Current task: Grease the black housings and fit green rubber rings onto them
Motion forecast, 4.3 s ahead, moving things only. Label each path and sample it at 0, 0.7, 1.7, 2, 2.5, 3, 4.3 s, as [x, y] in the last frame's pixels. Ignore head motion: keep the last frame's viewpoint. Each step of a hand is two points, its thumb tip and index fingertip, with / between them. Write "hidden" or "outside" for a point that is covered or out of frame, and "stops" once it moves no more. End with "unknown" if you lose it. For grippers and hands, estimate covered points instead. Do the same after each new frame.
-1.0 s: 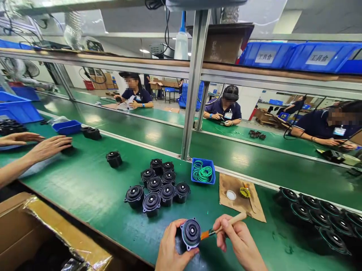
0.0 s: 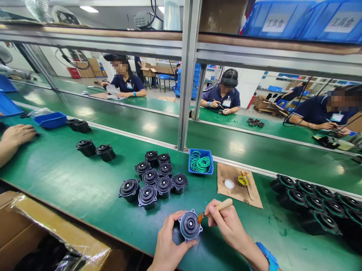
wooden-handled brush with orange bristles: [215, 209] [216, 222] [214, 219] [210, 232] [214, 259] [209, 243] [211, 226]
black round housing: [189, 225] [190, 234] [191, 233] [191, 234] [192, 232] [189, 232] [203, 246]
left hand: [195, 237]/[185, 216] [184, 234]/[186, 228] [185, 236]/[189, 226] [195, 235]/[192, 224] [193, 237]/[192, 223] [195, 236]/[191, 222] [187, 257]/[186, 205]
right hand: [209, 206]/[208, 229] [210, 217]/[207, 241] [206, 215]/[208, 241] [202, 230]/[203, 247] [207, 260]/[208, 270] [204, 248]/[202, 255] [211, 263]/[211, 238]

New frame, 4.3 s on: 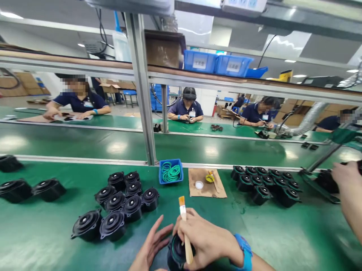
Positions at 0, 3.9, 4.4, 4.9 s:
wooden-handled brush with orange bristles: [186, 229] hidden [181, 244] [179, 240]
black round housing: [150, 199] [160, 244] [158, 240] [158, 239]
left hand: [164, 270]/[162, 218] [163, 256]/[156, 233] [160, 250]/[161, 243] [159, 246]/[163, 243]

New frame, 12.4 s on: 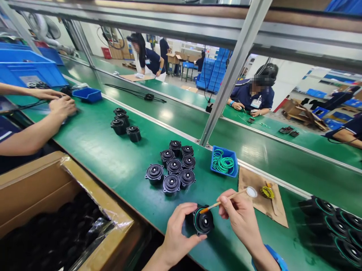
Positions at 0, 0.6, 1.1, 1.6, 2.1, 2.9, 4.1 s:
wooden-handled brush with orange bristles: [223, 201] [220, 204] [232, 212] [240, 217] [235, 217] [226, 255] [249, 230]
left hand: [206, 234]/[196, 210] [207, 236]/[198, 210] [207, 234]/[197, 211] [203, 226]/[195, 207] [207, 231]/[203, 212] [202, 226]/[204, 208] [207, 236]/[197, 207]
right hand: [220, 195]/[219, 207] [219, 197]/[219, 211] [227, 204]/[230, 222] [236, 209]/[236, 230] [228, 210]/[226, 219] [224, 250]/[218, 258] [239, 226]/[234, 238]

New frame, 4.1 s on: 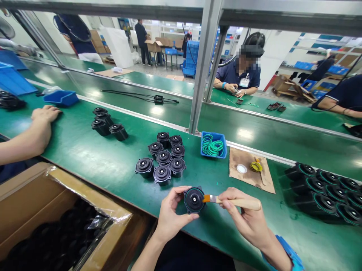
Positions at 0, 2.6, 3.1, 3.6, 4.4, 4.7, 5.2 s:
wooden-handled brush with orange bristles: [232, 202] hidden hidden [231, 137] [202, 190] [206, 193] [205, 210]
black round housing: [162, 175] hidden hidden hidden [185, 196] stops

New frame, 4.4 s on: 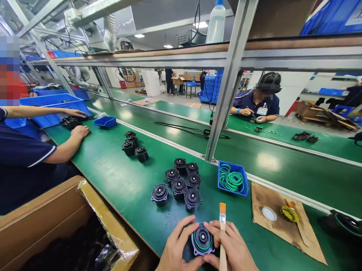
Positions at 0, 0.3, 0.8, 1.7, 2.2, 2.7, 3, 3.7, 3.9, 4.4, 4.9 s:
wooden-handled brush with orange bristles: [223, 237] [228, 244] [227, 270] [239, 235] [233, 228] [232, 226] [229, 221] [234, 246] [230, 257] [235, 238] [232, 260]
black round housing: [202, 241] [203, 239] [203, 239] [201, 235] [202, 235] [202, 235] [202, 239] [205, 250] [204, 249] [207, 249] [208, 252]
green rubber ring: [203, 242] [204, 240] [203, 238] [202, 235] [202, 234] [202, 234] [203, 239] [208, 253] [207, 252] [209, 251] [213, 253]
left hand: [204, 257]/[198, 226] [205, 258]/[199, 235] [198, 248]/[199, 242] [208, 245]/[195, 221] [209, 247]/[196, 222] [208, 247]/[196, 222] [210, 251]/[197, 225] [203, 250]/[205, 239] [201, 251]/[205, 238] [202, 250]/[207, 240] [212, 263]/[213, 236]
right hand: [207, 259]/[206, 226] [212, 254]/[210, 233] [221, 269]/[209, 266] [237, 225]/[228, 248] [227, 222]/[221, 247] [224, 221]/[221, 248] [222, 217]/[217, 238] [223, 240]/[217, 248] [218, 252]/[213, 261] [226, 232]/[223, 245] [224, 257]/outside

